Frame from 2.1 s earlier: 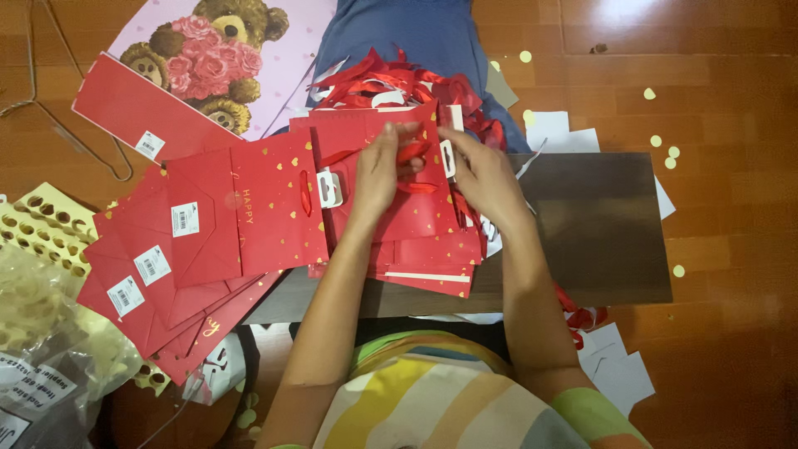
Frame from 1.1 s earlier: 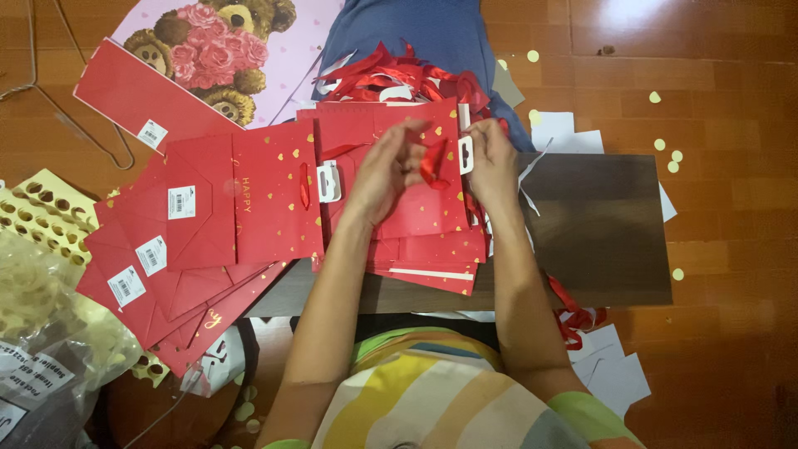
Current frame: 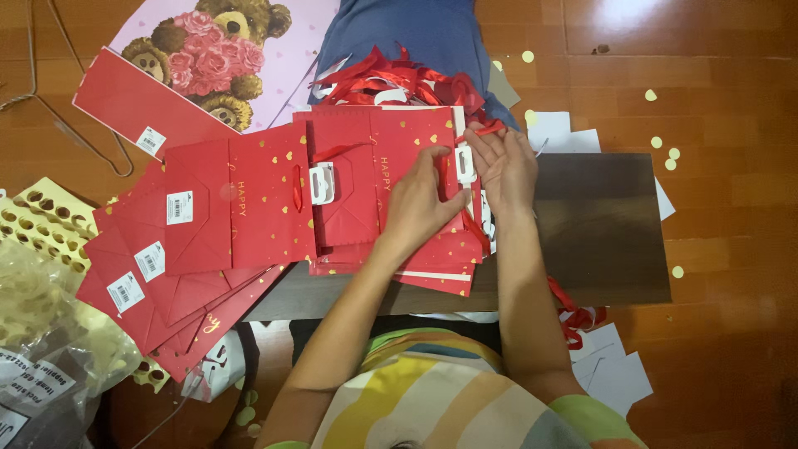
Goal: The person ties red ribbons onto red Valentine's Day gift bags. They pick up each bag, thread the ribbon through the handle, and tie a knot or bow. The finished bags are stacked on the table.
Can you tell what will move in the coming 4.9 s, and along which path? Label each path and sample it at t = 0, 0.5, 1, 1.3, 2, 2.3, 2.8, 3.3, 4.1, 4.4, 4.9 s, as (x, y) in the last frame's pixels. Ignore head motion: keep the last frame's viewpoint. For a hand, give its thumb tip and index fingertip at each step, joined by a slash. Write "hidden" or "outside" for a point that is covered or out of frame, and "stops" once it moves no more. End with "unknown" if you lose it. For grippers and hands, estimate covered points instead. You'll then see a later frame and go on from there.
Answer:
red Valentine's gift bag: (384, 177) (373, 178) (381, 182) (365, 181) (436, 199) (395, 150) (357, 181) (361, 176) (368, 177) stops
red ribbon handle: (449, 168) (446, 202) (440, 191) (436, 182) hidden hidden hidden hidden hidden hidden hidden
white ribbon: (525, 175) (525, 175) (525, 175) (525, 175) (525, 175) (525, 175) (525, 175) (512, 196) (457, 187) (464, 198) (472, 214)
left hand: (468, 193)/(442, 148) (430, 184)/(422, 136) (437, 231)/(442, 164) (407, 225)/(414, 162) (379, 255)/(386, 237) (432, 194)/(438, 174) (474, 192)/(422, 131) (464, 191)/(431, 140) (447, 182)/(451, 185) (460, 213)/(460, 206) (463, 233)/(459, 224)
right hand: (513, 132)/(499, 129) (465, 204)/(448, 212) (436, 210)/(441, 205) (484, 216)/(471, 210) (516, 199)/(521, 174) (495, 190)/(499, 157) (487, 204)/(488, 183) (514, 199)/(523, 176) (468, 215)/(458, 222) (477, 182)/(463, 173) (486, 169)/(482, 156)

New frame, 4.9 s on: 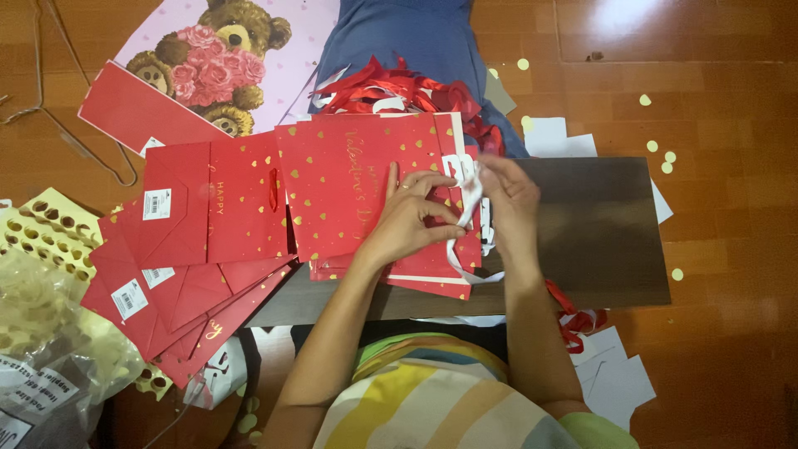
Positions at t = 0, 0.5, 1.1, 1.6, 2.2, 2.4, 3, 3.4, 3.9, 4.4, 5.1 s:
white ribbon: (466, 222) (478, 259) stops
red ribbon with heart tag: hidden (455, 98) (445, 169) (449, 173) (440, 186) (444, 188) (408, 160) (454, 185) (394, 142) (391, 165) (374, 149)
left hand: (460, 238)/(457, 230) (457, 213)/(459, 216) (436, 186)/(425, 146) (426, 183)/(429, 169) (417, 179)/(419, 165) (401, 170)/(400, 160) (345, 123)/(340, 114) (422, 159)/(421, 141) (459, 208)/(453, 201) (476, 211)/(483, 176) (434, 186)/(430, 186)
right hand: (483, 174)/(478, 161) (471, 98)/(448, 104) (476, 162)/(458, 150) (483, 173)/(473, 156) (458, 205)/(459, 189) (481, 215)/(479, 199) (474, 224)/(465, 215) (476, 209)/(470, 203) (473, 215)/(466, 208) (473, 205)/(470, 187) (475, 197)/(473, 188)

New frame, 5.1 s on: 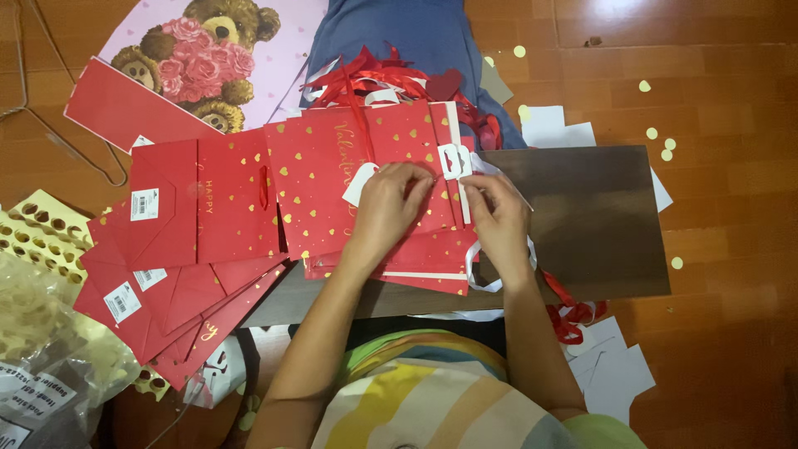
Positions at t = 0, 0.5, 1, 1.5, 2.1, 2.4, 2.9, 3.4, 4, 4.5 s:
red Valentine's gift bag: (357, 178) (356, 181) (355, 179) (354, 181) (370, 175) (368, 174) (373, 174) (382, 174) stops
red ribbon with heart tag: (367, 143) (366, 146) (367, 142) (366, 144) (406, 176) (413, 165) (443, 171) (446, 171) (446, 165) (456, 182)
left hand: (428, 181)/(424, 180) (425, 193)/(416, 195) (424, 183)/(413, 187) (428, 180)/(415, 185) (368, 154)/(371, 146) (375, 154)/(364, 135) (412, 194)/(416, 191) (425, 183)/(430, 171) (419, 193)/(426, 170) (452, 162)/(433, 172)
right hand: (470, 191)/(468, 182) (451, 194)/(446, 182) (442, 191)/(439, 181) (439, 195)/(438, 185) (482, 183)/(481, 180) (504, 181)/(499, 179) (512, 185)/(507, 181) (529, 184)/(521, 182) (480, 185)/(476, 183) (437, 198)/(447, 191)

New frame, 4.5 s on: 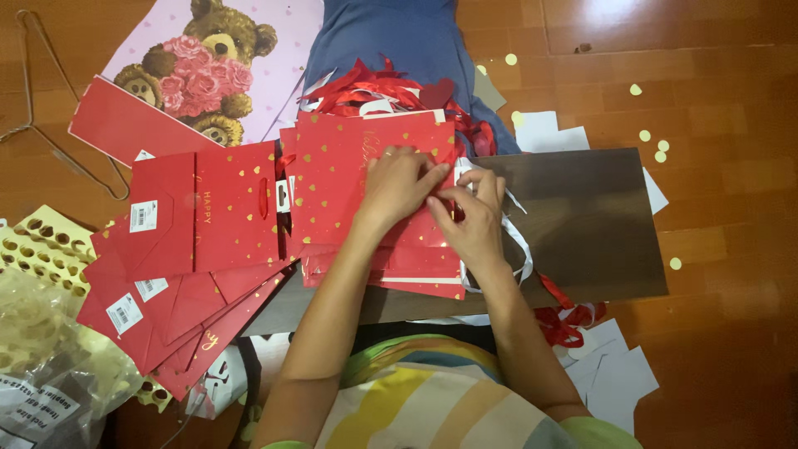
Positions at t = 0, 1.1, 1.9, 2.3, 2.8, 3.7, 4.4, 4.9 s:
red Valentine's gift bag: (374, 181) (376, 213) (372, 212) (373, 212) (377, 211) (378, 210) (360, 207) (383, 202)
red ribbon with heart tag: (449, 187) (409, 211) (412, 224) (412, 227) (419, 213) (439, 195) (451, 207) (403, 213)
left hand: (445, 168)/(427, 178) (427, 171)/(428, 177) (422, 182)/(419, 188) (425, 186)/(421, 194) (414, 170)/(423, 169) (435, 219)/(431, 194) (423, 228)/(415, 187) (420, 252)/(426, 210)
right hand: (430, 204)/(440, 197) (462, 211)/(460, 202) (459, 188)/(448, 170) (439, 193)/(439, 171) (460, 170)/(457, 168) (519, 160)/(511, 156) (521, 168)/(512, 164) (431, 240)/(426, 237)

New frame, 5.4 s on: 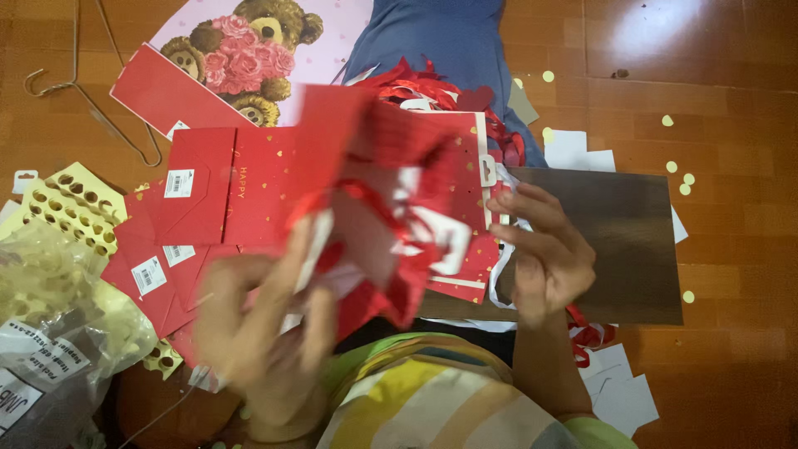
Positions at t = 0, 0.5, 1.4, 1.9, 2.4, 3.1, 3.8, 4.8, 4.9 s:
red Valentine's gift bag: (368, 212) (211, 245) stops
red Valentine's gift bag: (455, 168) (455, 168) (455, 168) (371, 179) (372, 186) (384, 189) stops
red ribbon with heart tag: (374, 212) (266, 226) stops
bunch of red and white ribbons: (424, 90) (424, 90) (399, 86) (406, 75) (486, 152) (520, 207) (541, 217) (515, 247) (515, 249)
red satin ribbon: hidden hidden hidden hidden hidden hidden (461, 211) (547, 198) (539, 211)
left hand: (315, 289)/(298, 226) (409, 227)/(407, 200) (469, 193)/(444, 149) (470, 194)/(443, 150) (456, 210)/(429, 164) (457, 209)/(434, 160) (456, 213)/(433, 160) (510, 235)/(509, 176) (513, 229)/(517, 182)
right hand: (523, 252)/(498, 225) (508, 189)/(489, 185) (390, 93)/(394, 61) (418, 72)/(416, 53) (491, 200)/(479, 172) (506, 270)/(512, 216) (460, 198)/(465, 194) (628, 175)/(603, 180) (638, 170)/(613, 180)

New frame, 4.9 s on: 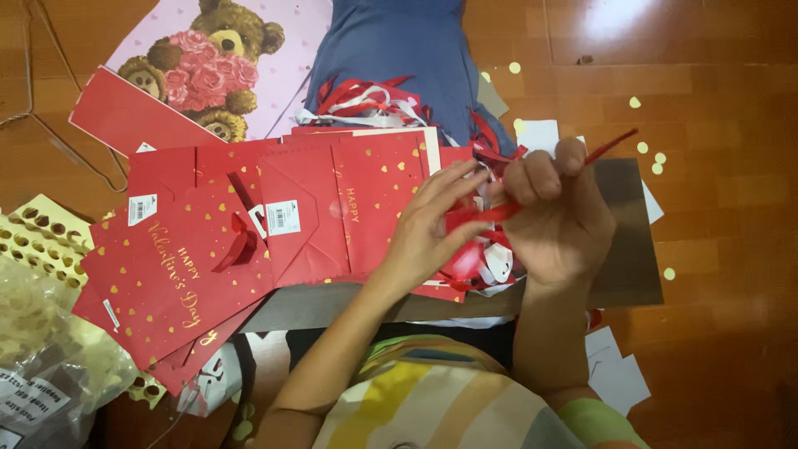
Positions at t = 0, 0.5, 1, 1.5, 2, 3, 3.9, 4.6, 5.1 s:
bunch of red and white ribbons: (486, 247) (515, 218) stops
red satin ribbon: (501, 211) (472, 193) (474, 194) (447, 231) (417, 213) (405, 208) (414, 205) stops
left hand: (481, 229)/(481, 182) (424, 230)/(434, 189) (436, 247)/(423, 208) (441, 186)/(443, 170) (408, 173)/(412, 182) (400, 168)/(401, 182) (402, 205)/(423, 191) (405, 199)/(411, 187) (401, 187)/(406, 167)
right hand: (591, 165)/(568, 177) (561, 157)/(547, 150) (527, 160)/(518, 150) (454, 191)/(442, 182) (444, 181)/(441, 170) (429, 175)/(414, 156) (428, 182)/(424, 167) (468, 145)/(455, 146) (443, 185)/(446, 180)

